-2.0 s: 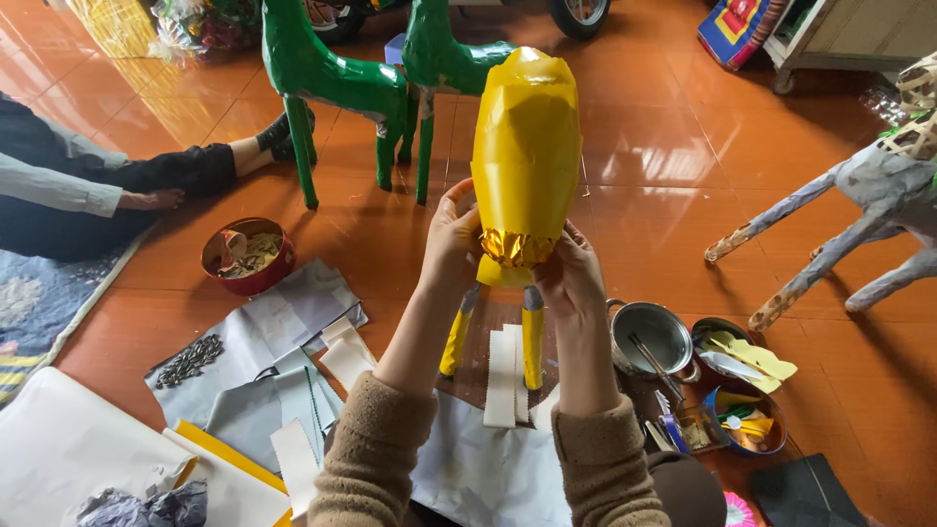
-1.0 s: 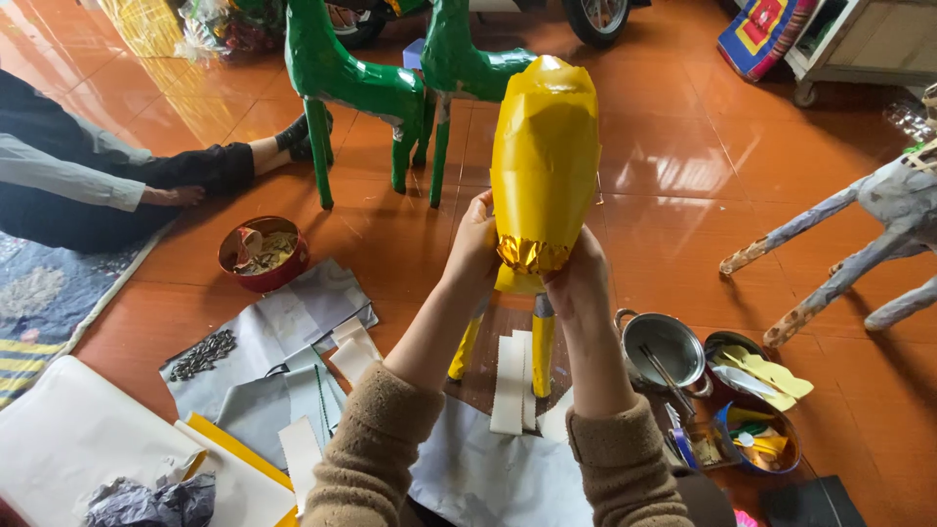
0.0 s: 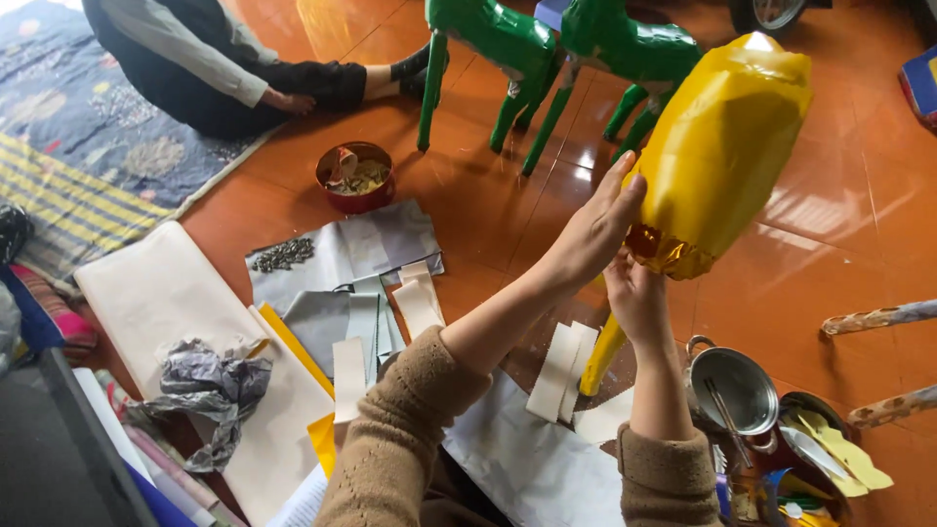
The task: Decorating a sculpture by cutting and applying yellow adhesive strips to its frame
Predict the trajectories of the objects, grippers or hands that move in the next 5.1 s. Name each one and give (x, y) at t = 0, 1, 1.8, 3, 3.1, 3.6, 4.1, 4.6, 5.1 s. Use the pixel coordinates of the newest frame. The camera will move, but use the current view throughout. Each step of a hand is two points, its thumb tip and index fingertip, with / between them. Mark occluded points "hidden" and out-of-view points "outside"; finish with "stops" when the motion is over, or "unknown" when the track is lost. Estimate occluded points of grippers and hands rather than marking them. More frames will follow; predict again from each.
yellow paper horse sculpture: (703, 183) (699, 178) (701, 171) (697, 174) (694, 177) (689, 179) (688, 179) (701, 195) (674, 203)
left hand: (643, 179)/(634, 147) (682, 207)/(633, 144) (656, 129)/(663, 143) (643, 123)/(681, 166) (638, 169)/(638, 151) (626, 179)/(623, 159) (625, 177)/(645, 168) (600, 184)/(638, 190) (638, 330)/(608, 297)
right hand: (600, 251)/(602, 231) (695, 247)/(711, 235) (713, 230)/(677, 207) (706, 245)/(676, 227) (707, 250)/(668, 223) (694, 223)/(781, 204) (675, 235)/(763, 210) (768, 266)/(720, 218) unknown

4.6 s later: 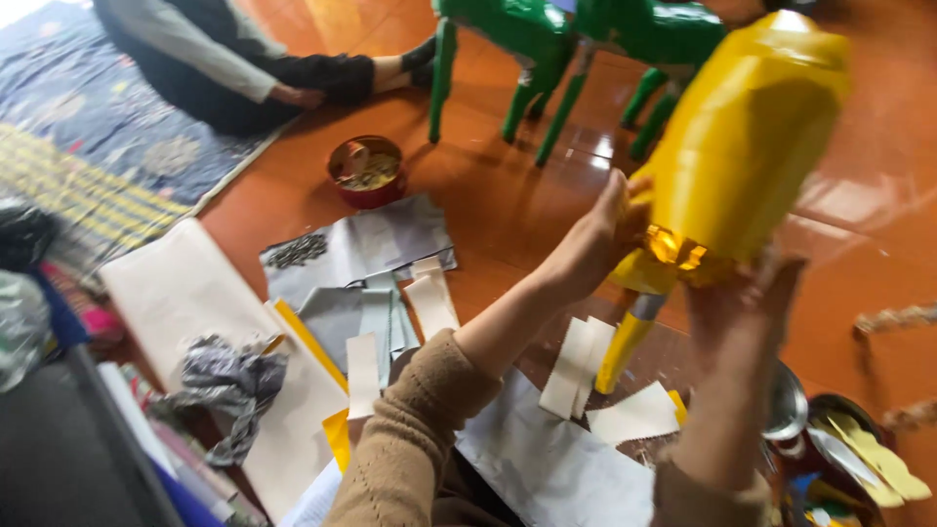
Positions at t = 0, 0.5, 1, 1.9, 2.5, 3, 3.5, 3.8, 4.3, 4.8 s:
yellow paper horse sculpture: (725, 183) (666, 189) (573, 131) (569, 164) (562, 177) (548, 168) (555, 197) (548, 200) (546, 222) (546, 222)
left hand: (615, 173)/(657, 179) (655, 325)/(624, 291) (598, 237)/(579, 206) (511, 270)/(518, 241) (491, 327)/(478, 297) (485, 327)/(478, 317) (488, 327)/(482, 312) (488, 329)/(478, 318) (470, 338)/(469, 319) (465, 381)/(458, 365)

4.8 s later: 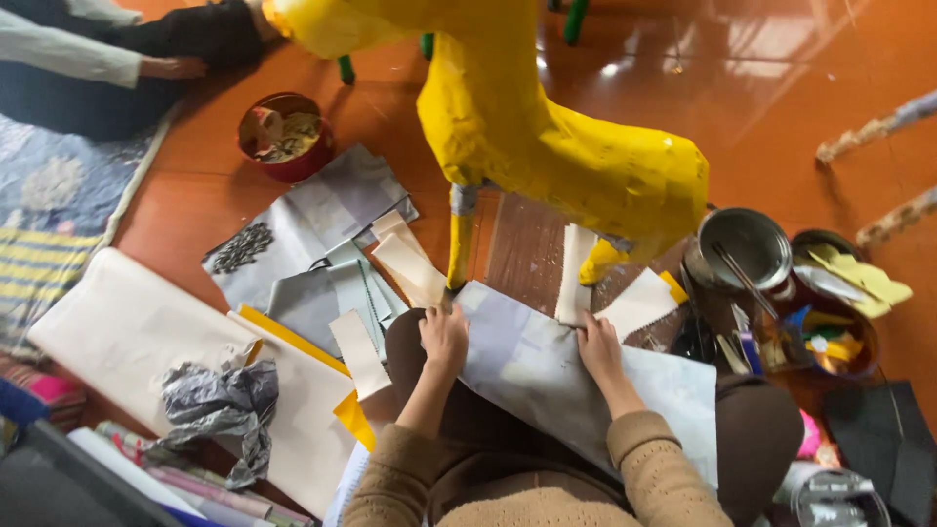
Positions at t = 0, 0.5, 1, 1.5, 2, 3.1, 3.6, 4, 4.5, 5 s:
yellow paper horse sculpture: (512, 132) (512, 132) (531, 133) (532, 118) (488, 89) (453, 179) (455, 178) (467, 164) (484, 148) (678, 15)
large pale grey paper sheet: (578, 378) (601, 386) (598, 394) stops
left hand: (467, 323)/(455, 310) (479, 378)/(481, 383) (474, 300)/(462, 302) (473, 254)/(459, 237) (417, 225)/(394, 235) (301, 339)/(301, 331) (349, 292)/(358, 295) (390, 211)/(399, 213) (449, 232)/(408, 230) (550, 233)/(540, 189)
right hand: (579, 330)/(584, 311) (583, 322)/(592, 297) (593, 293)/(612, 270) (589, 263)/(613, 253) (537, 284)/(565, 254) (583, 308)/(581, 305) (595, 300)/(595, 294) (480, 210)/(472, 216) (509, 149)/(491, 152) (636, 235)/(659, 197)

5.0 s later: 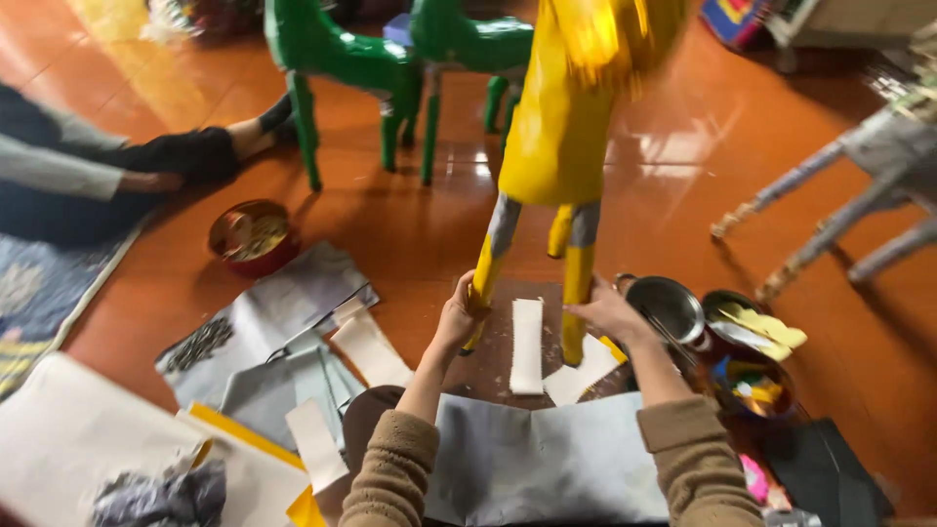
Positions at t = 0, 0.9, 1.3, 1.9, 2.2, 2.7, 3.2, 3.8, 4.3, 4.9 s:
yellow paper horse sculpture: (564, 139) (579, 174) (572, 173) (573, 184) (570, 191) (562, 191) (565, 201) (559, 213) (558, 225) (555, 207)
left hand: (491, 309)/(479, 271) (534, 259)/(511, 206) (568, 239)/(549, 194) (572, 224)/(565, 201) (570, 231)/(571, 217) (535, 236)/(534, 223) (562, 228)/(560, 216) (576, 235)/(588, 217) (568, 229)/(570, 223) (529, 430)/(531, 425)
right hand: (562, 304)/(578, 272) (622, 249)/(620, 230) (582, 235)/(589, 190) (583, 236)/(615, 176) (577, 223)/(615, 182) (581, 242)/(638, 184) (573, 234)/(637, 164) (591, 264)/(655, 212) (590, 362)/(586, 349) (570, 384)/(576, 384)

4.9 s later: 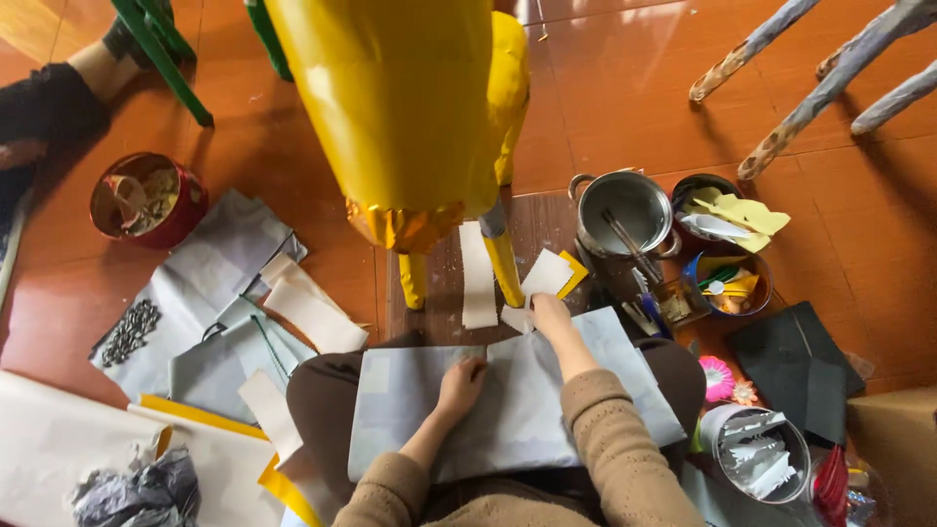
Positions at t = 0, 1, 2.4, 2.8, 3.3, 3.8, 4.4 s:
thin glue brush: (631, 246) (631, 230) (603, 270) (549, 368) (471, 291) (495, 385) (513, 388)
white paper strip: (477, 275) (477, 273) (471, 307) stops
left hand: (486, 370)/(487, 363) (482, 302)/(463, 303) (477, 342)/(482, 322) (478, 327)/(470, 307) (477, 342)/(476, 327) (469, 324)/(467, 322) (470, 318)/(468, 318)
right hand: (526, 313)/(534, 311) (616, 256)/(625, 250) (614, 295)/(598, 298) (554, 375)/(543, 376) (487, 323)/(485, 303) (509, 424)/(496, 394) (520, 424)/(514, 402)

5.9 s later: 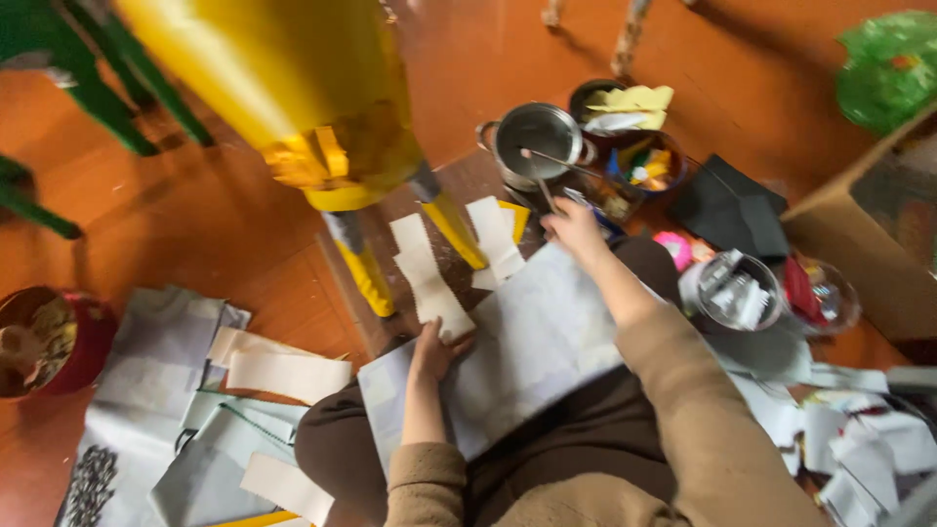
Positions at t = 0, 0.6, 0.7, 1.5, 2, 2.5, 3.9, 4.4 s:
left hand: (438, 310)/(435, 313) (438, 340)/(426, 326) (440, 344)/(427, 328) (447, 353)/(448, 345) (446, 350)/(451, 341) (443, 361)/(445, 350) (436, 348)/(442, 339) (435, 357)/(440, 348)
right hand: (538, 226)/(544, 205) (564, 240)/(564, 226) (592, 230)/(594, 224) (643, 169)/(653, 162) (670, 169)/(671, 178) (670, 171)/(664, 177) (672, 161)/(674, 171) (657, 168)/(656, 173)

